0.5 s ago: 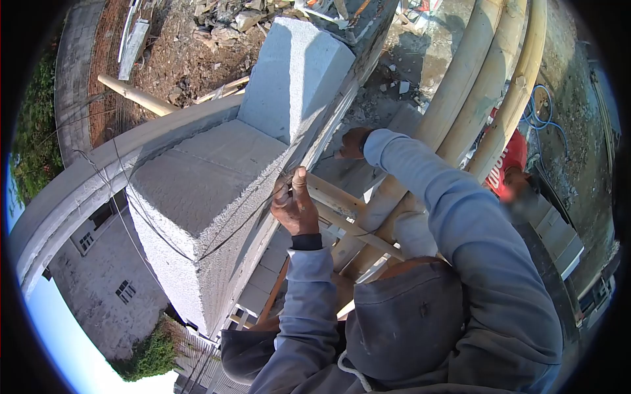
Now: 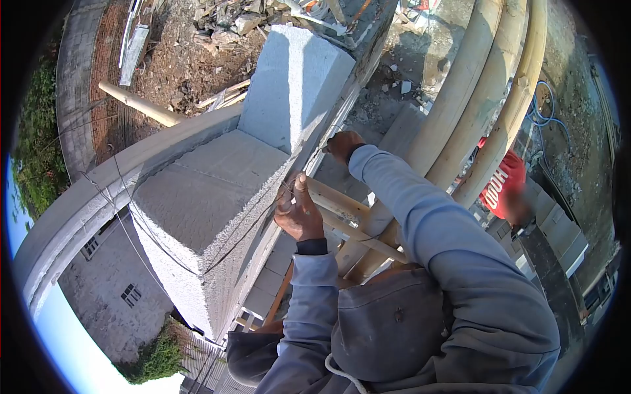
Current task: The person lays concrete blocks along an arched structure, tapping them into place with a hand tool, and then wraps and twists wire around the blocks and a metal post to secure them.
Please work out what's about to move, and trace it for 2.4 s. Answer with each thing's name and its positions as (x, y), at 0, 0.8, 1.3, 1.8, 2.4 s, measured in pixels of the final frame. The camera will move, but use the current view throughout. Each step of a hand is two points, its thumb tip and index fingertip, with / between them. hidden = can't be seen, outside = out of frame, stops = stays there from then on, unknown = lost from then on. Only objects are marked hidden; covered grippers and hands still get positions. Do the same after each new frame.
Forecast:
small metal hand tool: (326, 148) (321, 144) (325, 143) (323, 143) (321, 160)
right hand: (328, 150)/(332, 149) (323, 150)/(327, 146) (329, 146)/(330, 144) (322, 146)/(327, 144) (322, 162)/(322, 150)

